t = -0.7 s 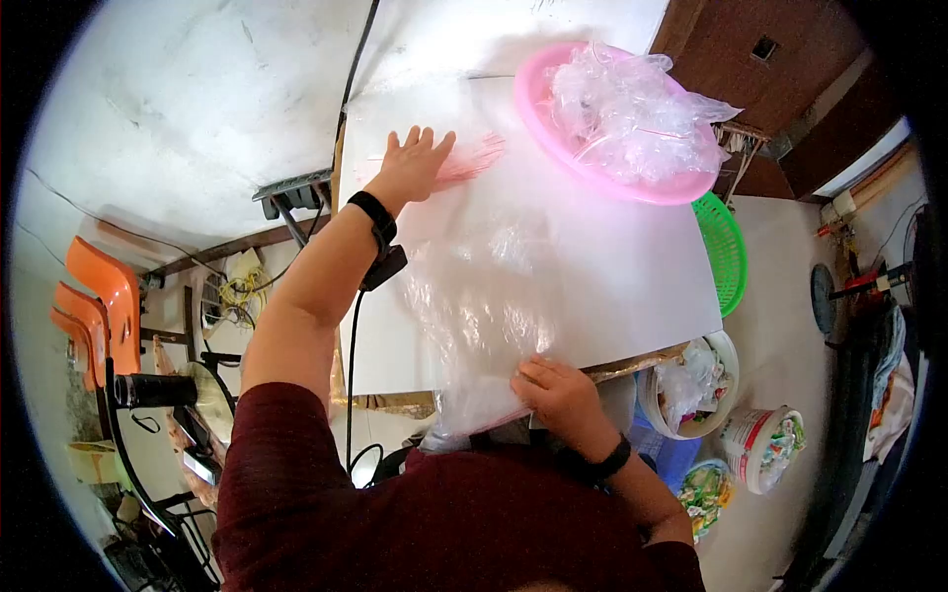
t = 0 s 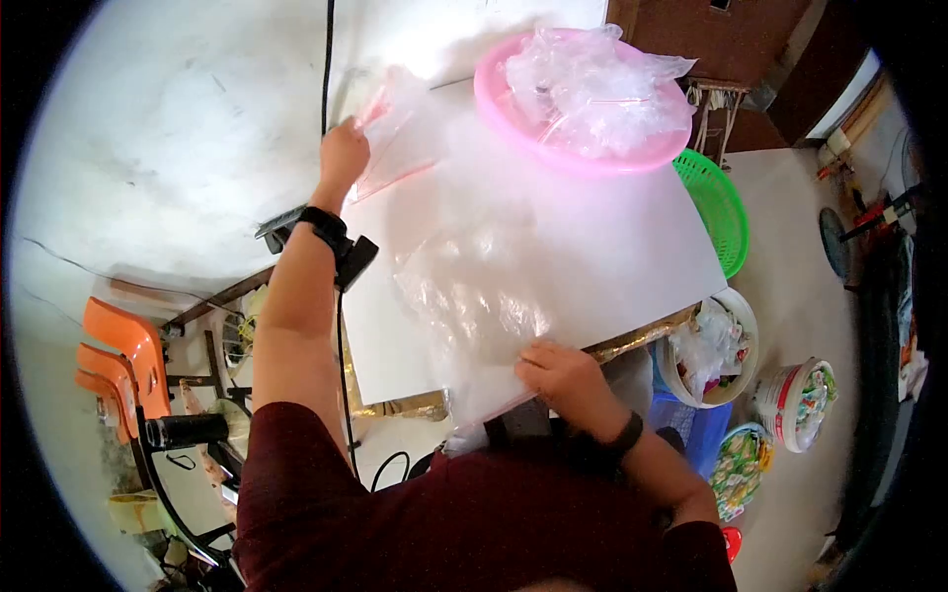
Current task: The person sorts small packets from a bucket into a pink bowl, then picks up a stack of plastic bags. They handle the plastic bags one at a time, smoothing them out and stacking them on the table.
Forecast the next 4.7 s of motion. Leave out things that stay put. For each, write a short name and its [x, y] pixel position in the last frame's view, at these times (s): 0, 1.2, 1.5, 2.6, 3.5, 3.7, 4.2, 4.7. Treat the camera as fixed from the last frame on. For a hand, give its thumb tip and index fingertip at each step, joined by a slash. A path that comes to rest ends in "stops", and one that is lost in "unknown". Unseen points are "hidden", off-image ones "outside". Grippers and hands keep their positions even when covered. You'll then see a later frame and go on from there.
stack of clear zip bags with red seals: [388, 130] [396, 128] [391, 123] [337, 53] [342, 110] [330, 107] [382, 120] [387, 124]
large clear zip bags: [477, 318] [484, 300] [488, 299] [484, 309] [480, 307] [481, 304] stops
left hand: [357, 131]/[356, 129] [414, 181]/[399, 165] [394, 152]/[393, 149] [311, 87]/[314, 87] [298, 110]/[293, 115] [276, 107]/[273, 119] [380, 148]/[383, 147] [381, 173]/[383, 167]

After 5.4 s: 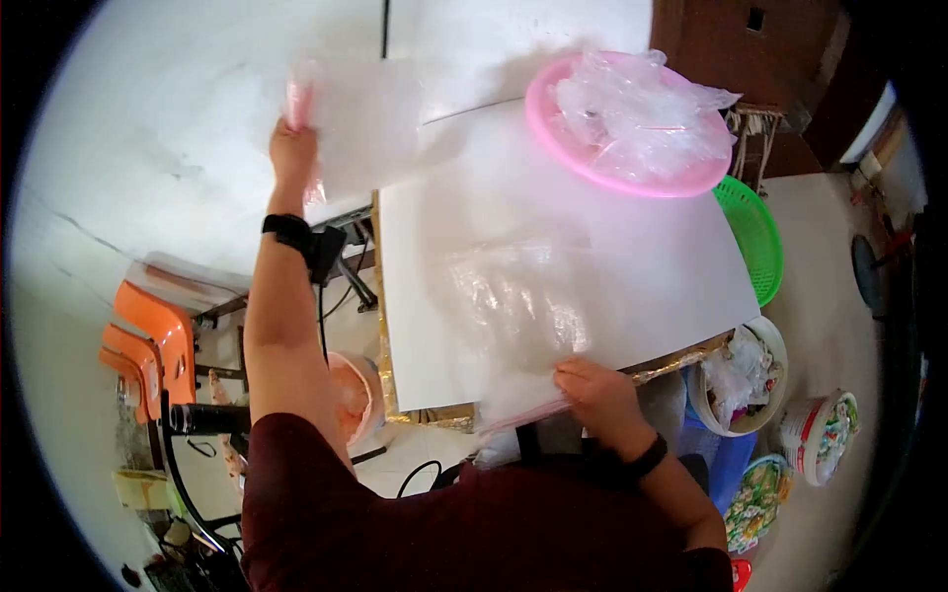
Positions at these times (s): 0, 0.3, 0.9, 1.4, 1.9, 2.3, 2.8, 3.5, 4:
stack of clear zip bags with red seals: [353, 126] [292, 203] [546, 325] [557, 319] [524, 285] [384, 95] [460, 149] [475, 162] [475, 162]
left hand: [308, 124]/[307, 127] [247, 185]/[248, 192] [520, 348]/[530, 334] [556, 404]/[557, 365] [484, 321]/[484, 308] [343, 101]/[347, 82] [458, 192]/[471, 183] [532, 243]/[532, 184] [624, 336]/[622, 291]
right hand: [571, 389]/[562, 376] [569, 396]/[567, 386] [570, 397]/[566, 390] [574, 397]/[575, 393] [603, 362]/[625, 319] [603, 328]/[620, 298] [603, 324]/[616, 296] [607, 330]/[622, 305] [719, 342]/[719, 339]

